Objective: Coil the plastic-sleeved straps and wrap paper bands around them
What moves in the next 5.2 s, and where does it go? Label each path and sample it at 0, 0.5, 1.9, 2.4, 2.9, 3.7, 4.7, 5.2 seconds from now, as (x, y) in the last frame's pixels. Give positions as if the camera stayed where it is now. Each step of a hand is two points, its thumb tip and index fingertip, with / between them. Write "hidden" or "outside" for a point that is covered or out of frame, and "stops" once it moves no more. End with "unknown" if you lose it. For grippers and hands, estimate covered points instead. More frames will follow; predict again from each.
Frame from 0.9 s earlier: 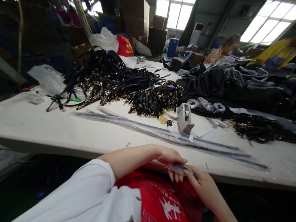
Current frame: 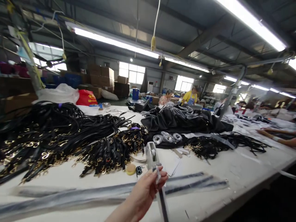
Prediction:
plastic-sleeved black strap: (160, 194) outside (177, 211) (184, 218) (175, 220) (159, 183) (160, 187) outside
left hand: (159, 174)/(162, 172) outside (171, 200)/(183, 206) (172, 207)/outside (169, 197)/outside (146, 166)/(158, 165) (170, 219)/(161, 199) outside

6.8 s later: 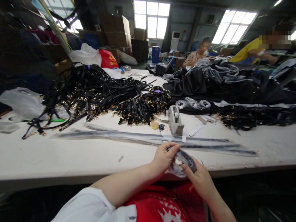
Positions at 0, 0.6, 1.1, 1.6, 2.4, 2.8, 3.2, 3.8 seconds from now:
plastic-sleeved black strap: (182, 163) (165, 197) (168, 194) (171, 194) (171, 207) (171, 209) (170, 213) (170, 203)
white paper band: (184, 138) (184, 138) (184, 134) (194, 127) (172, 151) (172, 150) (184, 141) (173, 202)
spare white paper strip: hidden hidden hidden (194, 127) (172, 151) (171, 151) (175, 158) (175, 158)
left hand: (181, 146)/(181, 149) (171, 182)/(172, 186) (172, 191)/(176, 192) (173, 192)/(178, 192) (178, 196)/(182, 195) (177, 198)/(182, 196) (177, 199)/(181, 197) (175, 181)/(179, 190)
right hand: (182, 164)/(181, 161) (181, 172)/(179, 170) (182, 135)/(186, 135) (199, 136)/(198, 135) (180, 158)/(179, 157) (180, 158)/(179, 157) (192, 150)/(190, 148) (190, 209)/outside

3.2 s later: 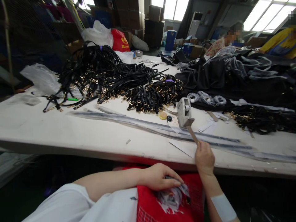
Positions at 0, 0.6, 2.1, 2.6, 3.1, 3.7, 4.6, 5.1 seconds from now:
plastic-sleeved black strap: (172, 196) (172, 188) (172, 193) (171, 192) (173, 187) (177, 179) (174, 168) (169, 161)
white paper band: (193, 135) (180, 188) (183, 180) (180, 176) (182, 172) (183, 175) (179, 161) (174, 153)
left hand: (181, 186)/(184, 185) (180, 170)/(182, 179) (181, 181)/(179, 185) (179, 178)/(173, 183) (178, 175)/(181, 176) (181, 180)/(179, 168) (186, 154)/(187, 158) (179, 151)/(180, 151)
right hand: (199, 145)/(197, 143) (193, 197)/(202, 212) (185, 172)/(184, 183) (176, 170)/(171, 171) (187, 165)/(179, 164) (181, 175)/(180, 170) (183, 175)/(183, 159) (201, 125)/(201, 122)

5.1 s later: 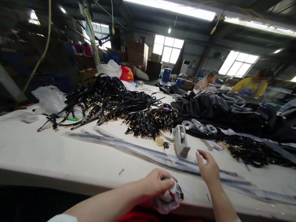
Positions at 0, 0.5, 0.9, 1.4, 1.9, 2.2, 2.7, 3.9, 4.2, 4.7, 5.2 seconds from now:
plastic-sleeved black strap: (167, 197) (165, 189) (166, 189) (170, 174) (172, 177) (172, 178) (172, 179) (173, 179) (174, 176) (169, 184) (184, 191)
white paper band: (173, 187) (169, 181) (171, 181) (172, 167) (176, 169) (175, 171) (175, 170) (176, 167) (174, 165) (171, 176) hidden
left hand: (178, 185)/(178, 184) (172, 181)/(173, 176) (174, 181)/(175, 177) (174, 167)/(174, 162) (177, 167)/(176, 161) (178, 168)/(177, 163) (177, 168)/(176, 163) (176, 165)/(180, 164) (175, 162)/(177, 161) (173, 169)/(172, 177) (162, 164)/(163, 170)
right hand: (197, 154)/(197, 151) (187, 142)/(186, 146) (188, 153)/(187, 158) (189, 163)/(187, 163) (179, 176)/(175, 178) (179, 176)/(175, 178) (178, 177)/(174, 180) (178, 179)/(181, 165) (182, 179)/(187, 165) (171, 192)/(167, 184) (191, 185)/(189, 183)

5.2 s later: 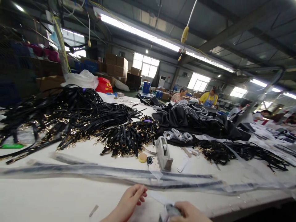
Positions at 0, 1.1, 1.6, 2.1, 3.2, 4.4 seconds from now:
plastic-sleeved black strap: (132, 178) outside (183, 213) outside outside outside
left hand: (146, 185)/(148, 192) outside (177, 184)/(183, 194) outside outside (181, 213)/outside
right hand: (177, 202)/(175, 200) (175, 197)/(172, 195) unknown

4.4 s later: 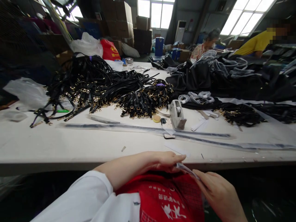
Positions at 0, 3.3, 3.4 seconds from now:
plastic-sleeved black strap: (187, 171) (190, 158) (194, 164)
left hand: (188, 156)/(182, 173) (188, 162)/(182, 159) (193, 171)/(181, 172)
right hand: (196, 179)/(192, 173) (217, 188)/(203, 189) (219, 179)/(209, 181)

